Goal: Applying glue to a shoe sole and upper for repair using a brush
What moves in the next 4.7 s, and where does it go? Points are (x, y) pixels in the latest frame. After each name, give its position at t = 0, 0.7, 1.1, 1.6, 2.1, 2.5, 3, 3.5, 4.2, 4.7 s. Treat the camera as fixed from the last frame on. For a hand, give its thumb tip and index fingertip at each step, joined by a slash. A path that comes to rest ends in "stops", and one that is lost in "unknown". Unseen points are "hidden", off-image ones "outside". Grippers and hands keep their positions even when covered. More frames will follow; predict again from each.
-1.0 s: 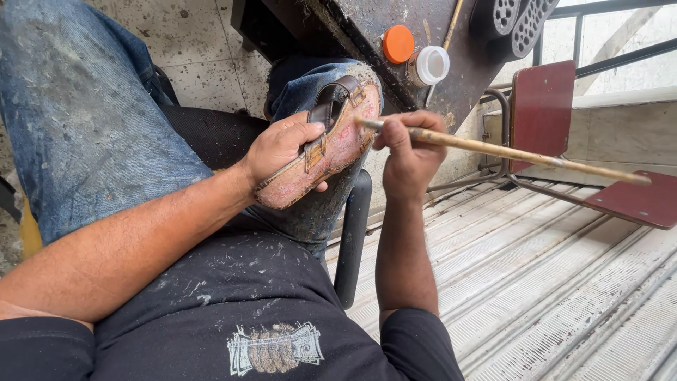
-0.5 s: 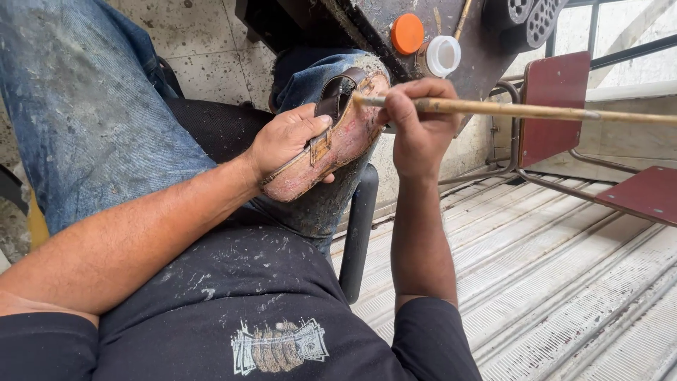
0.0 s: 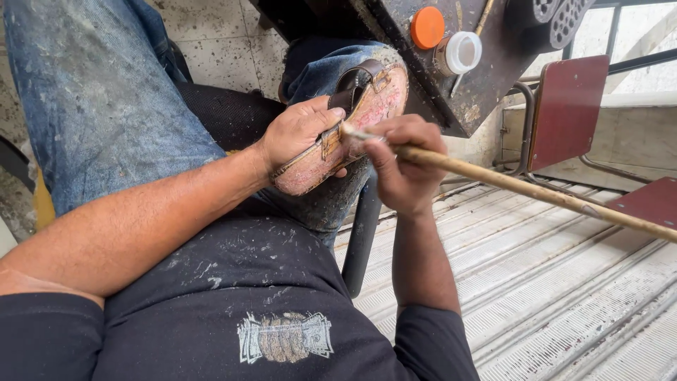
long wooden glue brush: (510, 183) (547, 129) (570, 93) (556, 105) (545, 97) (510, 131) (504, 154) (530, 160) (533, 132) (572, 97)
left hand: (344, 116)/(354, 113) (333, 125)/(344, 125) (331, 124)/(345, 124) (333, 126)/(344, 123) (333, 123)/(341, 127) (335, 129)/(345, 128) (337, 126)/(345, 126) (335, 126)/(346, 125) (334, 125)/(343, 126) (330, 123)/(345, 121)
right hand: (365, 138)/(391, 141) (422, 86)/(440, 88) (429, 88)/(447, 93) (420, 88)/(435, 92) (403, 98)/(419, 96) (362, 129)/(385, 132) (366, 125)/(387, 130) (389, 99)/(410, 106) (382, 104)/(398, 106) (443, 56)/(460, 62)

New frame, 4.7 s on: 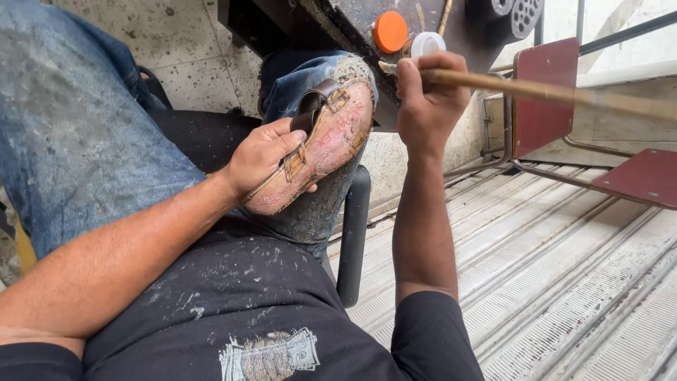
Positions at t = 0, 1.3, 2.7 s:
brown strap sandal with pink sole: (313, 149) (323, 133) (328, 131)
long wooden glue brush: (529, 89) (561, 83) (463, 140)
left hand: (303, 136)/(318, 132) (317, 108)/(329, 118) (317, 110)/(326, 117)
right hand: (402, 61)/(419, 65) (471, 53)/(483, 51) (346, 120)/(367, 121)

